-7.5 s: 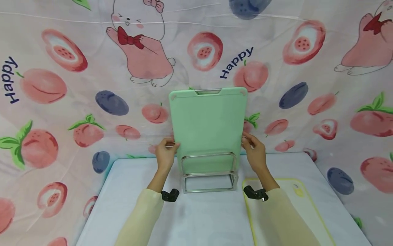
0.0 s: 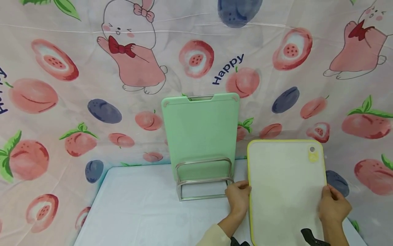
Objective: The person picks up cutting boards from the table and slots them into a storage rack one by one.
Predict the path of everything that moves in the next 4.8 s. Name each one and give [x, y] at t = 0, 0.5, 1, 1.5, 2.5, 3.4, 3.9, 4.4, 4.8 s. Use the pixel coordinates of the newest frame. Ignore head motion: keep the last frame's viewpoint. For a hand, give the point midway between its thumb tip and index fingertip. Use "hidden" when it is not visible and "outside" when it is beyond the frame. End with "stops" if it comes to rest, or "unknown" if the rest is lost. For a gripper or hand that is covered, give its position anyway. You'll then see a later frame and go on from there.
white cutting board with yellow rim: [287, 193] [291, 187] [293, 177] [291, 166] [276, 158] [258, 154] [249, 153] [241, 154] [236, 153]
left hand: [250, 184] [251, 179] [250, 170] [244, 161] [229, 155] [215, 155] [208, 155] [202, 154] [197, 154]
right hand: [327, 185] [330, 180] [332, 175] [333, 167] [311, 161] [296, 155] [288, 154] [280, 154] [275, 154]

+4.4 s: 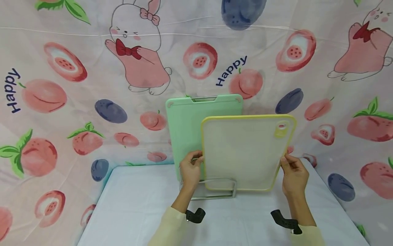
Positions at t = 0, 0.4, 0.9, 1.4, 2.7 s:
white cutting board with yellow rim: [244, 154] [239, 154] [233, 154] [221, 153] [209, 153]
left hand: [205, 154] [200, 154] [193, 154] [183, 155] [172, 155]
right hand: [283, 155] [278, 156] [270, 155] [259, 153] [247, 153]

